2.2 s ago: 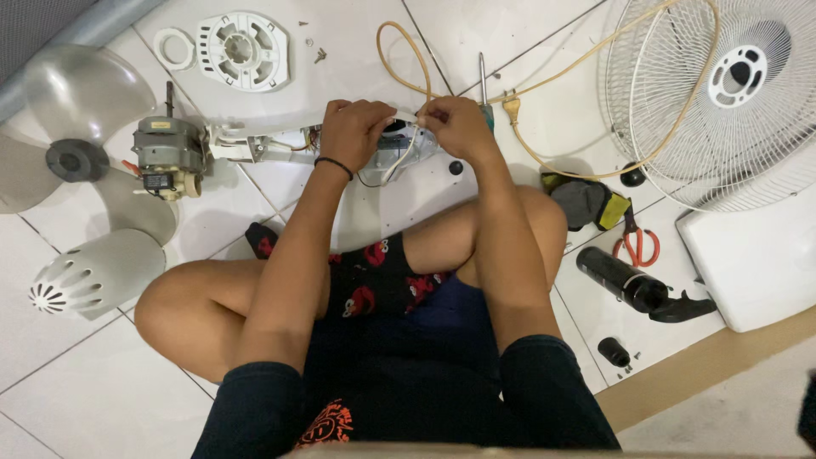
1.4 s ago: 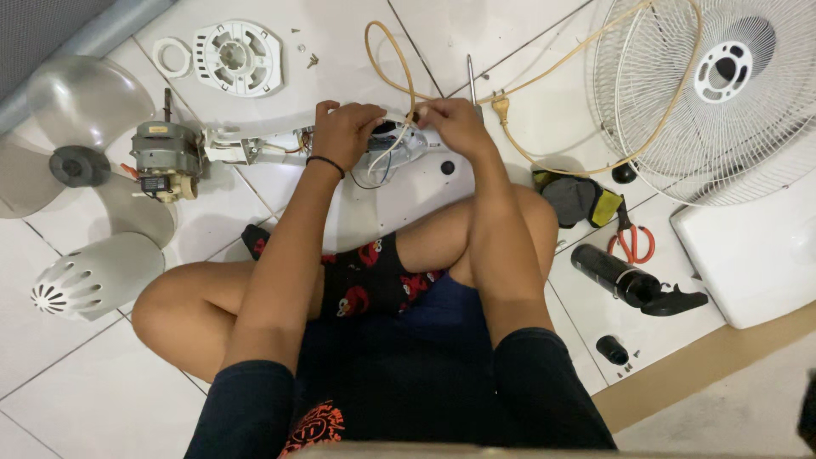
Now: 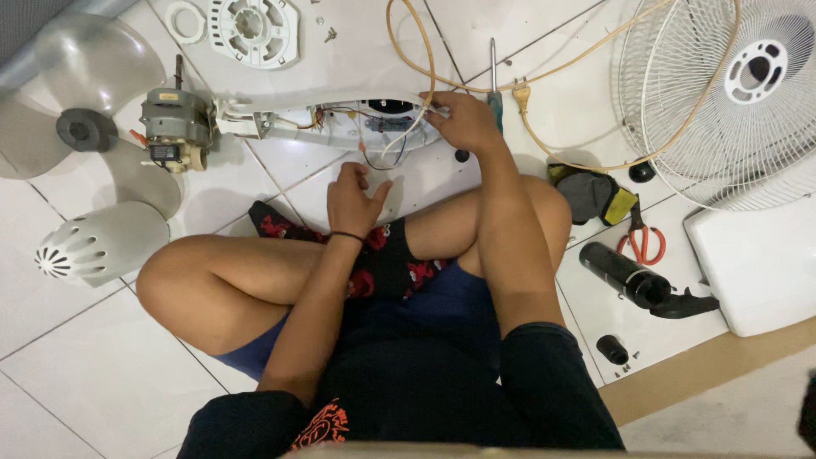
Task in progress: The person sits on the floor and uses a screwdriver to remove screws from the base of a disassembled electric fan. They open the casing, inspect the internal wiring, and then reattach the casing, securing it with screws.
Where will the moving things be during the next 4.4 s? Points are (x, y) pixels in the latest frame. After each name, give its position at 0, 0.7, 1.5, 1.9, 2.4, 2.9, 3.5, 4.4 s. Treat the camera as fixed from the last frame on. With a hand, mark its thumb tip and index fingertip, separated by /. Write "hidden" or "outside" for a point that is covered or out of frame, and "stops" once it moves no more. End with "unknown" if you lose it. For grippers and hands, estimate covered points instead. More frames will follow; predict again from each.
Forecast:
white fan neck housing with motor: (300, 117) (295, 120) (293, 117) (290, 118) (291, 118) (291, 117) (294, 118) (287, 130)
left hand: (392, 184)/(363, 169) (381, 153)/(369, 139) (351, 134)/(352, 120) (349, 129)/(345, 114) (365, 136)/(360, 124) (355, 142)/(354, 121) (236, 140)/(249, 122) (212, 150)/(214, 126)
right hand: (426, 117)/(423, 97) (422, 112)/(416, 86) (422, 120)/(448, 80) (380, 142)/(372, 127) (380, 132)/(384, 119) (382, 134)/(367, 109) (377, 130)/(370, 119) (383, 111)/(377, 102)

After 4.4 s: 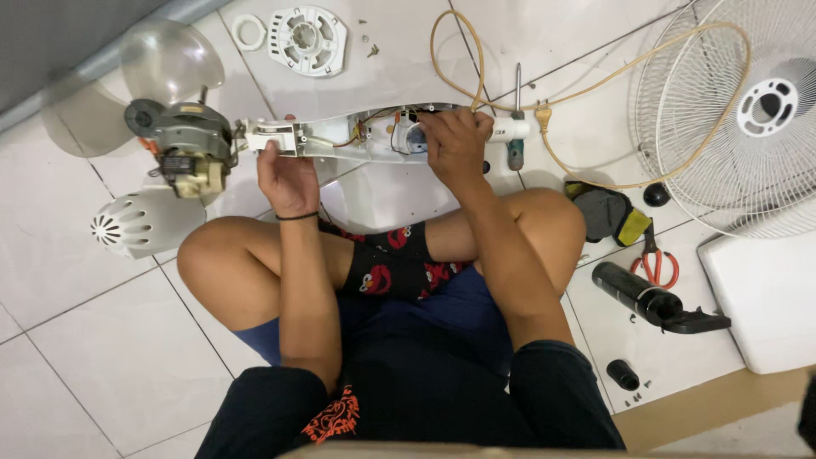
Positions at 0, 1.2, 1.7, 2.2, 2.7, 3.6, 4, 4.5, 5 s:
white fan neck housing with motor: (334, 135) (303, 156) (307, 159) (307, 154) (305, 159) (312, 136) (329, 126) (324, 122) (319, 124)
left hand: (264, 149)/(266, 128) (202, 144)/(218, 143) (205, 147)/(217, 141) (201, 147)/(217, 143) (205, 146)/(221, 143) (221, 136)/(223, 115) (285, 141)/(247, 99) (284, 139)/(243, 106) (280, 143)/(241, 112)
right hand: (424, 123)/(420, 115) (388, 193)/(389, 141) (438, 165)/(444, 139) (440, 163)/(441, 149) (439, 134)/(443, 127) (383, 166)/(396, 108) (398, 159)/(419, 90) (455, 75)/(476, 42) outside

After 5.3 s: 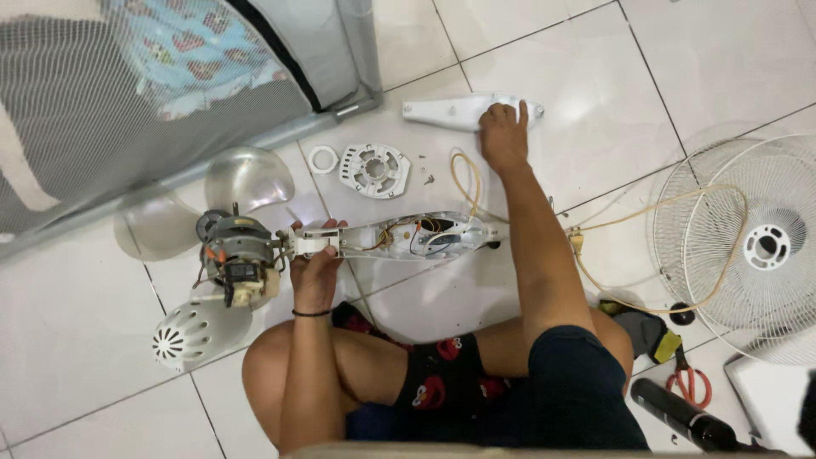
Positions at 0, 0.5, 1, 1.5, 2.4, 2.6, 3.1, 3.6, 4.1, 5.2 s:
white fan neck housing with motor: (365, 240) (371, 237) (346, 234) (345, 230) (345, 235) (343, 234) (349, 232) (345, 233) (345, 234) (349, 239)
white plastic cover panel: (472, 112) (572, 175) (397, 337) (385, 326) (410, 304) (401, 298) (411, 293) (416, 289) (415, 295) (419, 279)
left hand: (331, 252)/(301, 223) (336, 244)/(308, 212) (341, 242)/(317, 212) (343, 244)/(316, 213) (344, 244)/(318, 214) (343, 244)/(317, 214) (340, 241)/(316, 214) (340, 241)/(318, 216) (339, 243)/(317, 216) (355, 244)/(317, 215)
right hand: (482, 134)/(483, 121) (615, 155)/(622, 130) (430, 293)/(434, 254) (411, 280)/(427, 221) (429, 239)/(426, 224) (424, 238)/(415, 213) (424, 275)/(426, 220) (418, 277)/(420, 223) (423, 277)/(420, 224) (429, 273)/(441, 226)

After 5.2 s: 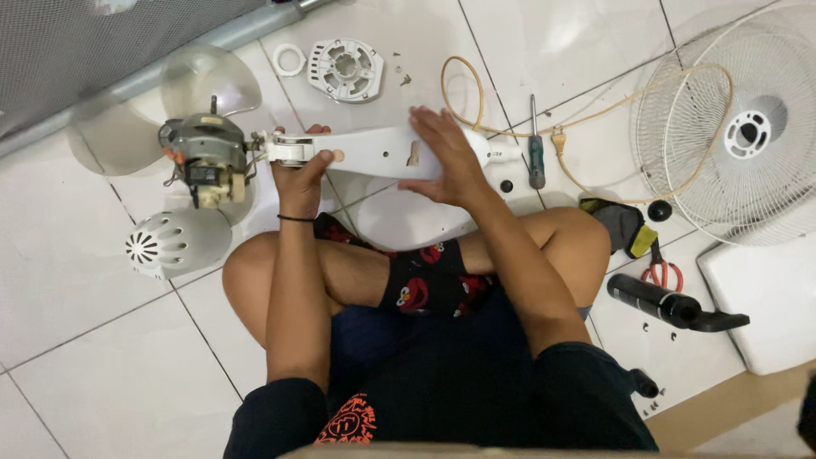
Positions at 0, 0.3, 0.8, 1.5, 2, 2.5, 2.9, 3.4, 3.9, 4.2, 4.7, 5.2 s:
white fan neck housing with motor: (321, 150) (333, 155) (346, 167) (333, 165) (316, 165) (315, 160) (309, 164) (309, 163) (309, 159) (307, 158) (300, 156) (296, 156)
white plastic cover panel: (393, 152) (398, 152) (398, 169) (393, 189) (377, 180) stops
green-handled screwdriver: (535, 144) (535, 144) (535, 144) (535, 144) (535, 144) (535, 144) (535, 144) (536, 144) (561, 127) (478, 100) (423, 71) (425, 68)
left hand: (328, 154)/(284, 125) (311, 161)/(289, 136) (309, 172)/(288, 136) (326, 182)/(293, 134) (325, 166)/(293, 140) (351, 171)/(324, 144) (343, 170)/(311, 144) (341, 171)/(305, 145) (352, 172)/(316, 142) stops
right hand: (409, 178)/(419, 122) (519, 156)/(541, 128) (502, 188)/(519, 151) (471, 213)/(468, 169) (451, 199)/(457, 171) (449, 196)/(454, 173) (495, 146)/(491, 136) (526, 172)/(552, 159) (557, 146)/(559, 146) (486, 122)/(496, 101) (434, 87)/(439, 75) (438, 89)/(445, 68)

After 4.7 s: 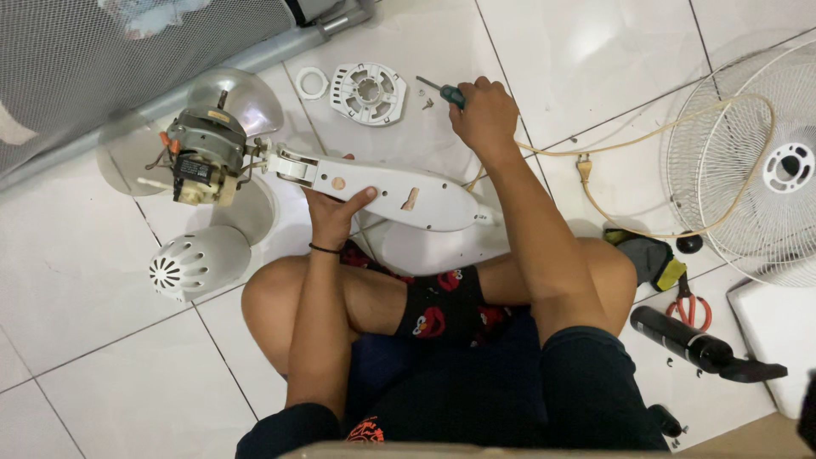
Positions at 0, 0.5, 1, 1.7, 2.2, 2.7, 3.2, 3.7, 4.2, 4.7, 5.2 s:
white fan neck housing with motor: (321, 173) (317, 173) (328, 166) (333, 166) (335, 169) (337, 169) (342, 167) (342, 168) (343, 170) (345, 171) (325, 163)
white plastic cover panel: (398, 195) (396, 194) (397, 206) (396, 207) (400, 211) (386, 204) (394, 209) (394, 210) (366, 179) (360, 181) (401, 177)
green-handled screwdriver: (446, 92) (447, 93) (392, 198) (390, 198) (387, 203) (365, 200) (361, 213) (357, 208) (340, 206) (329, 209) hidden
small metal screw: (417, 77) (407, 68) (338, 172) (344, 171) (343, 174) hidden hidden hidden hidden hidden hidden
left hand: (372, 192)/(333, 160) (369, 189)/(332, 160) (380, 196)/(337, 161) (383, 198)/(341, 162) (383, 198)/(342, 163) (386, 198)/(343, 163) (388, 199)/(344, 160) (389, 200)/(344, 161) (386, 194)/(347, 162) (383, 190)/(343, 158) (376, 176)/(326, 152)
right hand: (456, 108)/(462, 96) (461, 113)/(468, 92) (419, 210)/(416, 190) (416, 210)/(416, 187) (414, 218)/(415, 193) (396, 211)/(391, 189) (405, 224)/(388, 198) (403, 218)/(384, 192) (382, 217)/(388, 216) (369, 212)/(374, 210) (366, 193)/(352, 178)

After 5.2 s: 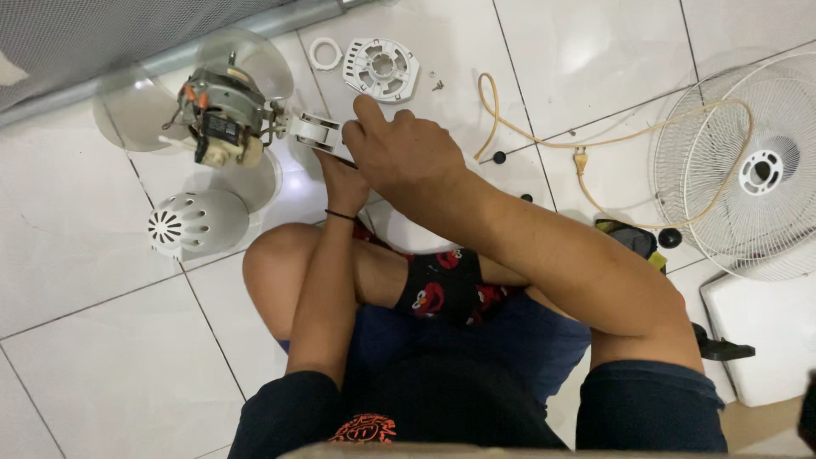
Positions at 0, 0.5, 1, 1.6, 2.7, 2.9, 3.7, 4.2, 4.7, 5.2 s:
white plastic cover panel: (406, 156) (443, 156) (452, 164) stops
left hand: (383, 153)/(332, 125) (367, 143)/(323, 125) (334, 139)/(342, 129) (368, 148)/(327, 129) (371, 148)/(330, 127) stops
right hand: (389, 159)/(377, 142) (369, 156)/(378, 161) (358, 162)/(372, 151) (372, 160)/(376, 145) (369, 158)/(379, 143) (365, 158)/(372, 141) (373, 150)/(379, 138) stops

